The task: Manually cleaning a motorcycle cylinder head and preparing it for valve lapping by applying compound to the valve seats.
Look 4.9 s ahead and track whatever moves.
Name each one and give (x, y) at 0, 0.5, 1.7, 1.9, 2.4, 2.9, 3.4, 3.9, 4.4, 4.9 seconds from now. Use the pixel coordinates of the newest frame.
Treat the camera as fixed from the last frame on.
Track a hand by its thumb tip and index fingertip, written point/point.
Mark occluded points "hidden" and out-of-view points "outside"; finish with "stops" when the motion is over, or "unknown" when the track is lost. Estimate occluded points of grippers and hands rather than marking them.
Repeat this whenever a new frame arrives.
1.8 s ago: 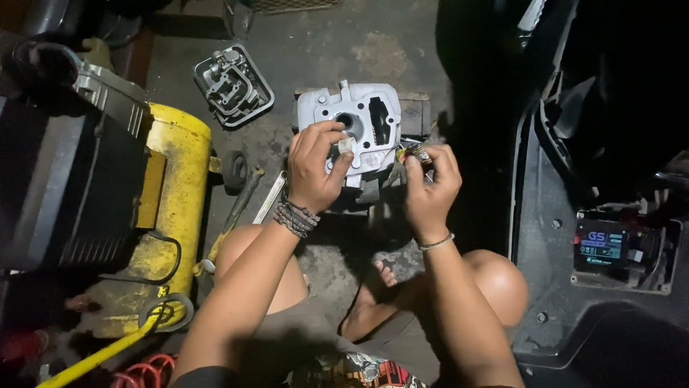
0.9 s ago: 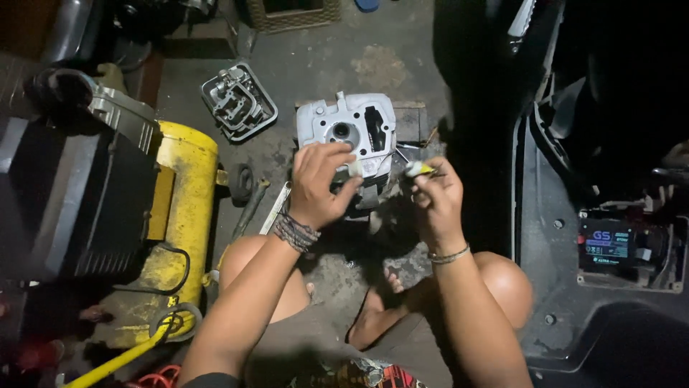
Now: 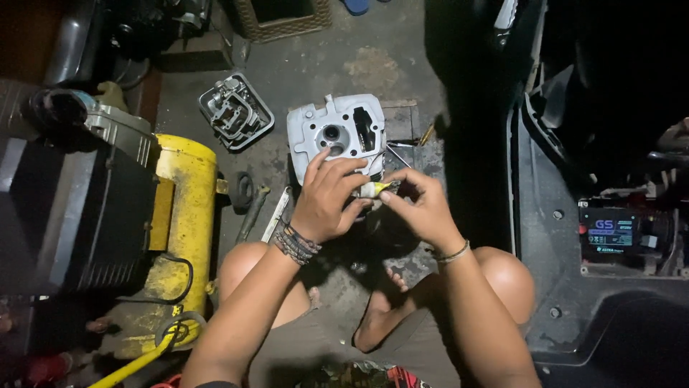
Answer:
small yellow tube of compound: (384, 188) (390, 184) (408, 175) (416, 168) (420, 153) (413, 157) (413, 153) (406, 151) hidden hidden
small white tube cap: (366, 191) (372, 186) (391, 176) (401, 168) (404, 149) (403, 148) (403, 144) (399, 145) hidden hidden
left hand: (375, 200)/(367, 181) (378, 196)/(368, 179) (393, 183)/(387, 166) (392, 180)/(393, 156) (360, 193)/(346, 145) (362, 199)/(346, 151) (369, 189)/(347, 144) stops
right hand: (387, 198)/(385, 186) (385, 195)/(387, 185) (404, 184)/(404, 175) (414, 173)/(412, 163) (417, 159)/(424, 144) (410, 158)/(425, 149) (406, 153)/(414, 136) (380, 190)/(378, 150) (382, 186)/(381, 145) (386, 193)/(381, 156)

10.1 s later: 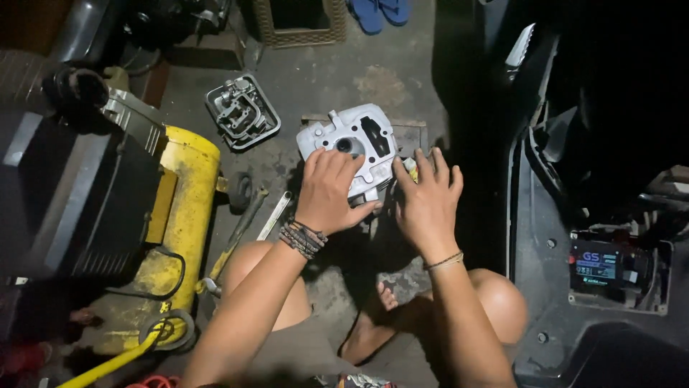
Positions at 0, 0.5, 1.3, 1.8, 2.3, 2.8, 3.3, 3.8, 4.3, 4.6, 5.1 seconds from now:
right hand: (399, 205)/(396, 162) (399, 213)/(393, 172) (398, 209)/(394, 171) (400, 207)/(398, 165) (398, 206)/(398, 163) (399, 211)/(396, 170) (405, 196)/(396, 169) (405, 191)/(399, 165) (405, 199)/(397, 171) (398, 197)/(405, 160) (407, 206)/(398, 172)

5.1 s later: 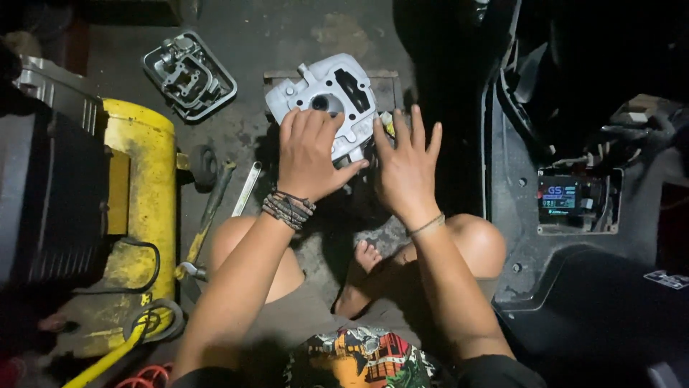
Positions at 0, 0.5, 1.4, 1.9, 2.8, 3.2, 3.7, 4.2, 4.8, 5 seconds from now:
right hand: (387, 158)/(375, 124) (379, 170)/(373, 127) (378, 156)/(370, 114) (376, 152)/(372, 115) (378, 162)/(372, 120) stops

